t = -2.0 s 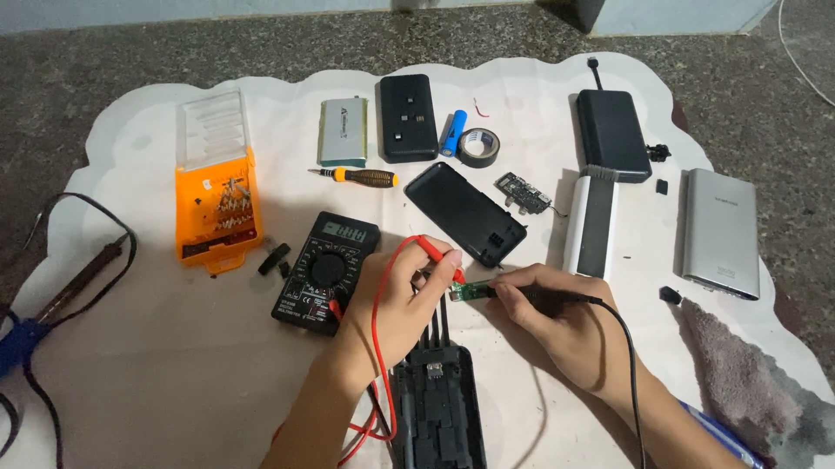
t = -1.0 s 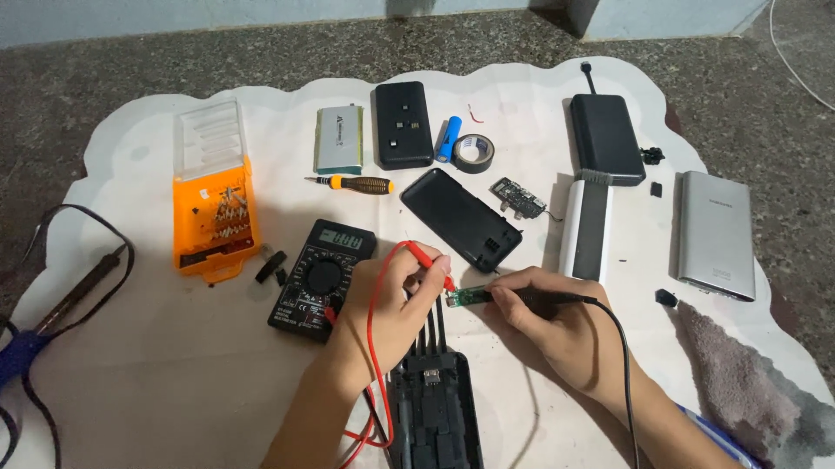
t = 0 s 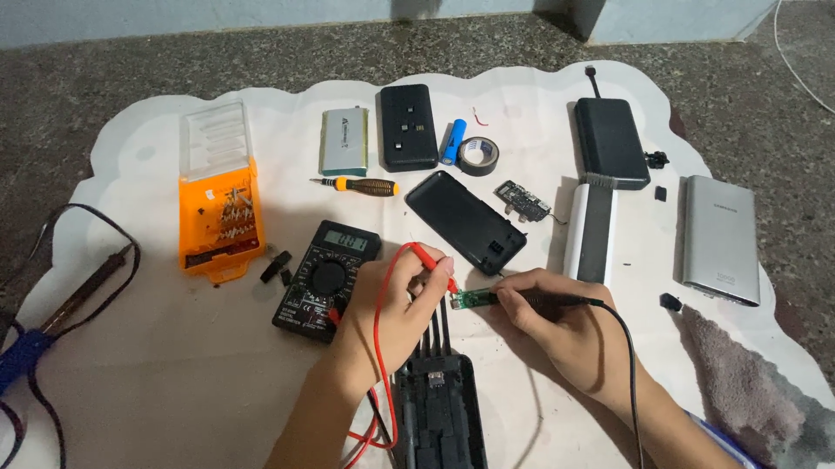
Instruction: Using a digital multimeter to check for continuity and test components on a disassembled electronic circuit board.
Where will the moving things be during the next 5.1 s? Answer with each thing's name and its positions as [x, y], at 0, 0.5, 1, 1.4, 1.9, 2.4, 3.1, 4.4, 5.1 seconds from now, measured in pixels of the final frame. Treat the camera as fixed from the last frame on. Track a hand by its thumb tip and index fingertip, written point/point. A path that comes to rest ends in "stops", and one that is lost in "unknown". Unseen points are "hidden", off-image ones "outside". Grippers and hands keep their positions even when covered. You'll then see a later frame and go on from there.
red multimeter probe: [434, 267] [434, 267] [445, 269] [453, 272] [463, 274] stops
black multimeter probe: [540, 297] [546, 298] [564, 291] [567, 291] [567, 285] [562, 289] [562, 289] [567, 288] [552, 293]
left hand: [447, 268]/[438, 278] [448, 269]/[437, 282] [459, 268]/[459, 283] [469, 272]/[468, 285] [477, 275]/[483, 279] [482, 281]/[490, 289] stops
right hand: [504, 296]/[492, 291] [509, 293]/[496, 286] [533, 278]/[521, 283] [537, 282]/[523, 286] [545, 273]/[530, 281] [532, 280]/[522, 285] [534, 280]/[522, 285] [537, 285]/[534, 294] [509, 298]/[500, 275]

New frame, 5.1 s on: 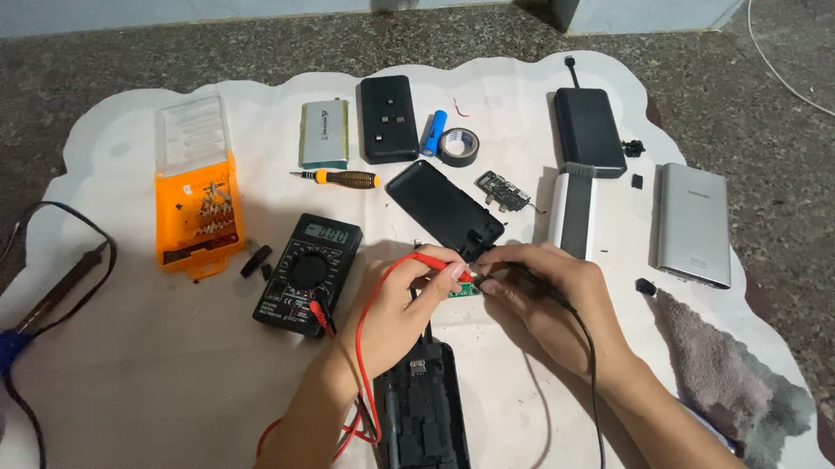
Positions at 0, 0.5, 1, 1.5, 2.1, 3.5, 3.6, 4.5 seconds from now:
black multimeter probe: [528, 280] [529, 278] [527, 272] [527, 274] [532, 271] [591, 231] [591, 231] [688, 220]
right hand: [487, 286]/[478, 264] [492, 274]/[481, 262] [489, 272]/[482, 255] [493, 272]/[480, 255] [491, 265]/[486, 248] [564, 236]/[561, 213] [565, 238]/[563, 211] [653, 217]/[674, 190]

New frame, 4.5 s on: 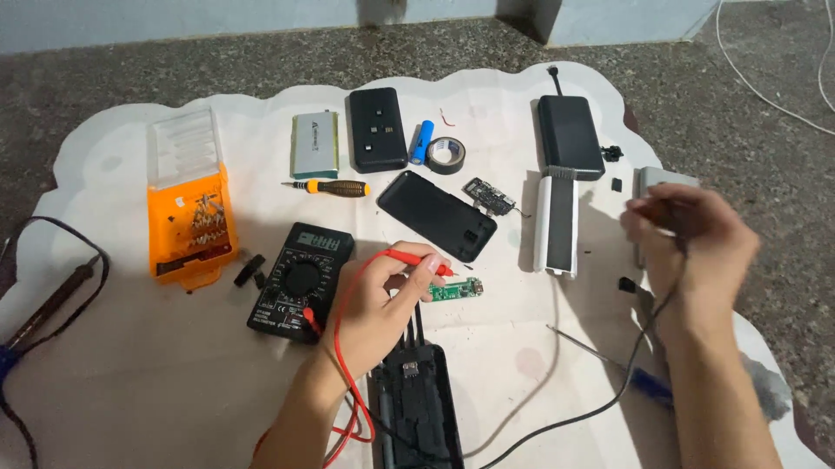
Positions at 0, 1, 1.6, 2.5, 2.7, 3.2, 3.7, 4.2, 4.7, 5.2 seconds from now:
red multimeter probe: [420, 262] [413, 255] [436, 267] stops
black multimeter probe: [663, 219] [537, 334] [536, 285] stops
left hand: [431, 260]/[441, 273] [425, 251]/[435, 274] [445, 264]/[460, 269] stops
right hand: [630, 216]/[648, 191] [484, 309]/[460, 297] [499, 283]/[495, 282] [495, 286]/[490, 288] [496, 286]/[490, 290] [503, 286]/[496, 282] [499, 284]/[492, 280] stops

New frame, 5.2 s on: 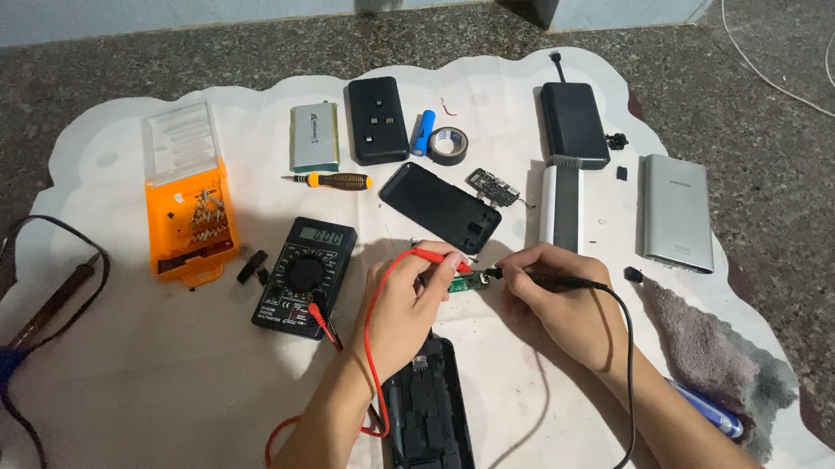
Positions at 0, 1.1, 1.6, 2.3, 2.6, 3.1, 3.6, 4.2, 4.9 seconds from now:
red multimeter probe: [442, 259] [441, 257] [441, 260] [436, 262] [435, 262] [435, 262] [437, 261] [440, 264] [424, 256]
left hand: [451, 259]/[463, 261] [451, 257]/[463, 260] [450, 260]/[460, 263] [450, 261]/[454, 271] [446, 261]/[450, 274] [447, 262]/[451, 274] [448, 260]/[454, 270] [453, 266]/[456, 276] [437, 250]/[441, 263]
right hand: [500, 278]/[494, 272] [501, 272]/[495, 273] [500, 271]/[494, 274] [496, 284]/[491, 285] [494, 284]/[489, 288] [493, 284]/[489, 286] [491, 285]/[487, 286] [491, 286]/[488, 286] [499, 269]/[489, 265]

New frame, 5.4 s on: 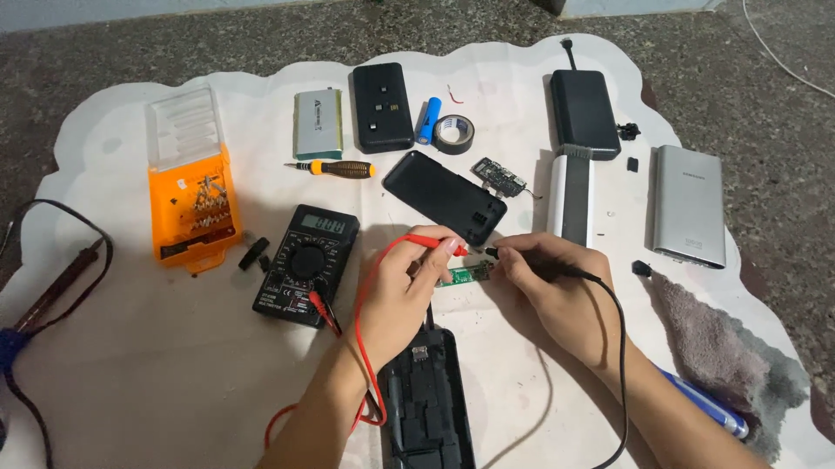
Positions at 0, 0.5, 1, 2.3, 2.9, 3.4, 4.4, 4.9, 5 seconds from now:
red multimeter probe: [438, 244] [439, 245] [433, 245] [421, 242] [430, 247] stops
black multimeter probe: [538, 263] [536, 267] [539, 272] [542, 269] [533, 273] [527, 285] stops
left hand: [449, 240]/[464, 240] [451, 241]/[463, 239] [444, 241]/[458, 241] [436, 233]/[439, 244] [445, 241]/[448, 251] [445, 247]/[448, 257] stops
right hand: [503, 253]/[494, 248] [503, 255]/[495, 253] [502, 261]/[493, 261] [498, 264]/[487, 264] [484, 265]/[473, 263] [484, 276]/[481, 270] [479, 271]/[473, 269] stops

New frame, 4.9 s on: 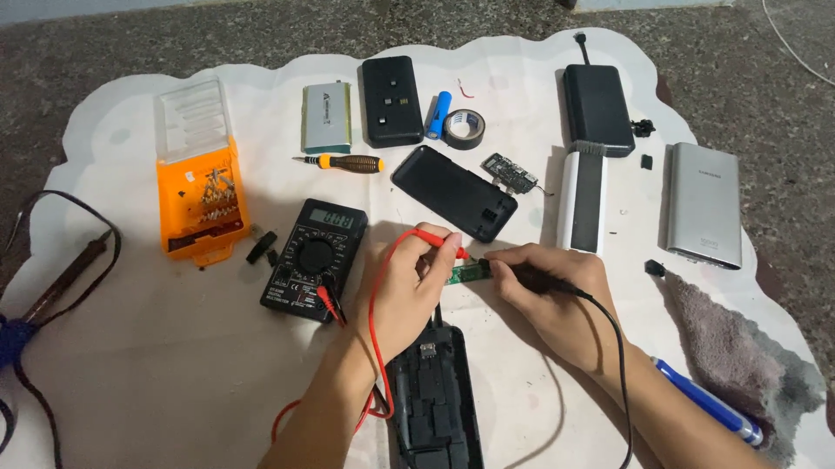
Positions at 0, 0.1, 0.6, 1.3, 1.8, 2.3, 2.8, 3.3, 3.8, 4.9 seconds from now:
red multimeter probe: [441, 244] [441, 244] [440, 248] [445, 248] [445, 243] [396, 222] [348, 223] [213, 206] [213, 206] [337, 211]
black multimeter probe: [535, 278] [536, 278] [532, 286] [536, 283] [537, 277] [823, 232] [560, 255] [362, 131] [368, 114] [566, 276]
flat silver lithium pouch battery: [326, 116] [326, 116] [326, 116] [326, 116] [326, 116] [326, 116] [326, 116] [317, 104] [319, 114] [355, 169]
left hand: [451, 240]/[455, 255] [452, 239]/[455, 254] [451, 241]/[452, 261] [458, 244]/[461, 255] [459, 240]/[462, 248] [401, 212]/[420, 230] [350, 202]/[370, 234] [190, 181]/[250, 199] [190, 185]/[230, 195] [331, 186]/[351, 201]
right hand: [488, 265]/[483, 262] [491, 264]/[486, 264] [487, 271]/[489, 276] [489, 272]/[490, 273] [490, 265]/[485, 264] [792, 187]/[799, 179] [511, 240]/[514, 233] [321, 122]/[332, 84] [330, 139]/[335, 89] [522, 258]/[503, 233]

